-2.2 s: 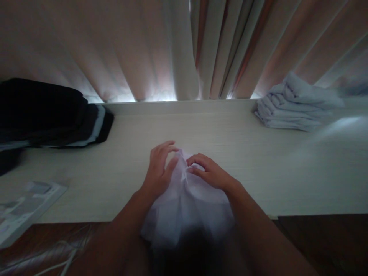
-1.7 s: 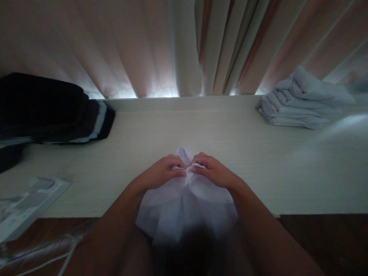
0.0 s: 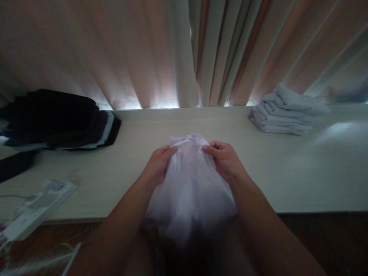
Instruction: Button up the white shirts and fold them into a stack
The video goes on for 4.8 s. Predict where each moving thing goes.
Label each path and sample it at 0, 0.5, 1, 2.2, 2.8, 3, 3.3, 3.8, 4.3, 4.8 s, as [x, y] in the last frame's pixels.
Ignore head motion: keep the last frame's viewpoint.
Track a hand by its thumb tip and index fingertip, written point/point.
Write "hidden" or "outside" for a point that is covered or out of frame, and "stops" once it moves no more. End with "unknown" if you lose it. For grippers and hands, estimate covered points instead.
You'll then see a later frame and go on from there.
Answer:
white collared shirt: [190, 186] [189, 190] [189, 194] [185, 198] [186, 196] [186, 196] [185, 198] [186, 198] stops
left hand: [182, 150]/[183, 153] [178, 161]/[176, 163] [182, 163]/[184, 167] [182, 167]/[183, 171] stops
right hand: [203, 149]/[207, 154] [197, 159]/[198, 161] [192, 163]/[191, 165] [187, 168]/[184, 168] [187, 168]/[184, 167] [186, 168]/[183, 167] [185, 168]/[182, 167] [187, 166]/[186, 166] [187, 166]/[186, 167] [188, 167]/[190, 162]

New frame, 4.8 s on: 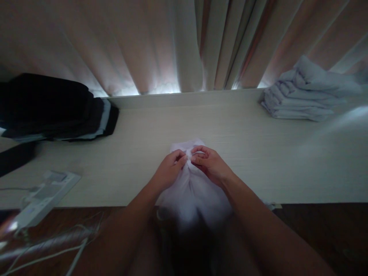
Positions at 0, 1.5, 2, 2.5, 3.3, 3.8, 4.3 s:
white collared shirt: [191, 189] [198, 187] [193, 186] [191, 186] [192, 183] [186, 183] [185, 188]
left hand: [187, 156]/[188, 162] [182, 180]/[177, 184] [163, 135]/[168, 142] [180, 155]/[180, 162] [161, 178]/[156, 183] [160, 153]/[158, 155] [181, 166]/[180, 167]
right hand: [191, 159]/[193, 153] [208, 160]/[210, 160] [222, 135]/[221, 139] [203, 143]/[203, 150] [221, 131]/[222, 137] [217, 132]/[217, 136] [182, 158]/[182, 165]

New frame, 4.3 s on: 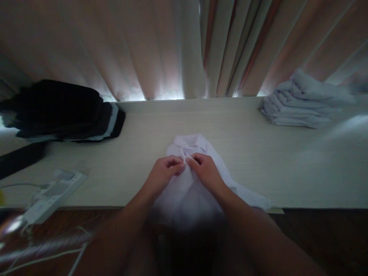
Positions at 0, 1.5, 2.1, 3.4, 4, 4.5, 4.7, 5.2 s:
left hand: [187, 166]/[185, 167] [184, 163]/[181, 167] [186, 161]/[184, 166] [183, 164]/[180, 174] [181, 163]/[176, 173] [183, 163]/[182, 173] [183, 165]/[179, 174] [184, 161]/[183, 167]
right hand: [187, 159]/[187, 166] [189, 161]/[189, 161] [190, 162]/[188, 160] [185, 167]/[183, 166] [185, 165]/[185, 163] [186, 164]/[186, 165] [185, 166]/[186, 166] [186, 162]/[188, 161]

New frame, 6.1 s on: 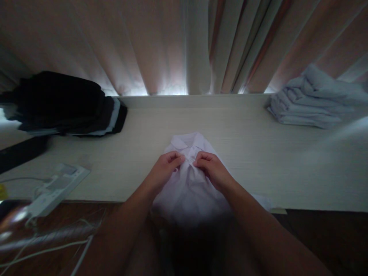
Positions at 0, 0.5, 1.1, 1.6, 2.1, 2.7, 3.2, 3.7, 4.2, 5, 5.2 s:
white collared shirt: [190, 182] [195, 182] [197, 182] [197, 181] [199, 182] [207, 185] [206, 187] [195, 182] [192, 182] [202, 184] [203, 184]
left hand: [185, 158]/[182, 166] [177, 182]/[167, 186] [174, 171]/[171, 172] [180, 170]/[182, 163] [181, 156]/[181, 162] [184, 149]/[180, 158] [199, 163]/[194, 169] [193, 160]/[192, 167] [189, 160]/[186, 169] [202, 165]/[200, 172] [205, 164]/[205, 171]
right hand: [194, 164]/[199, 166] [208, 150]/[212, 153] [216, 144]/[220, 146] [216, 142]/[220, 144] [216, 142]/[213, 148] [236, 171]/[236, 172] [213, 167]/[210, 168] [198, 164]/[200, 166] [197, 164]/[197, 164] [208, 169]/[204, 166] [208, 168]/[207, 166]

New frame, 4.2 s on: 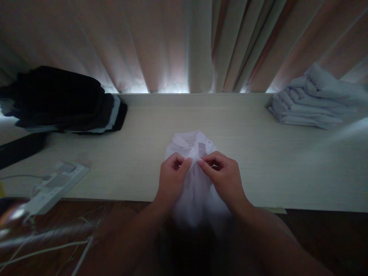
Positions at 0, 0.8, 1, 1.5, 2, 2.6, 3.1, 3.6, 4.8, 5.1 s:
white collared shirt: [194, 181] [204, 184] stops
left hand: [191, 159]/[188, 168] [205, 164]/[202, 172] [207, 163]/[208, 170] [207, 165]/[210, 170] [206, 167]/[212, 172] [208, 171]/[213, 171] [209, 173]/[211, 177] [208, 175]/[204, 182] [205, 169]/[204, 177] [208, 173]/[206, 181]
right hand: [199, 163]/[199, 163] [211, 168]/[206, 165] [211, 167]/[209, 165] [210, 169]/[207, 165] [207, 168]/[203, 164] [210, 168]/[208, 165] [210, 168]/[210, 166] [210, 174]/[211, 168] [209, 172]/[210, 170] [211, 176]/[214, 174]

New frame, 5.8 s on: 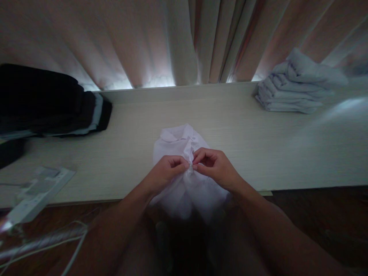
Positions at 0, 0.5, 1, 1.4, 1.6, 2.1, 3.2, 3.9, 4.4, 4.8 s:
left hand: [190, 166]/[185, 174] [187, 164]/[186, 172] [186, 165]/[185, 174] [185, 160]/[184, 165] [184, 159]/[182, 164] [182, 157]/[181, 163] [186, 160]/[187, 163] [193, 163]/[190, 168] [193, 162]/[190, 167] [191, 160]/[190, 167]
right hand: [194, 168]/[195, 166] [192, 164]/[193, 163] [190, 165]/[192, 163] [189, 160]/[192, 164] [188, 163]/[192, 168] [194, 164]/[198, 169] [209, 149]/[209, 150] [208, 167]/[208, 169] [199, 161]/[197, 162] [199, 165]/[195, 161]

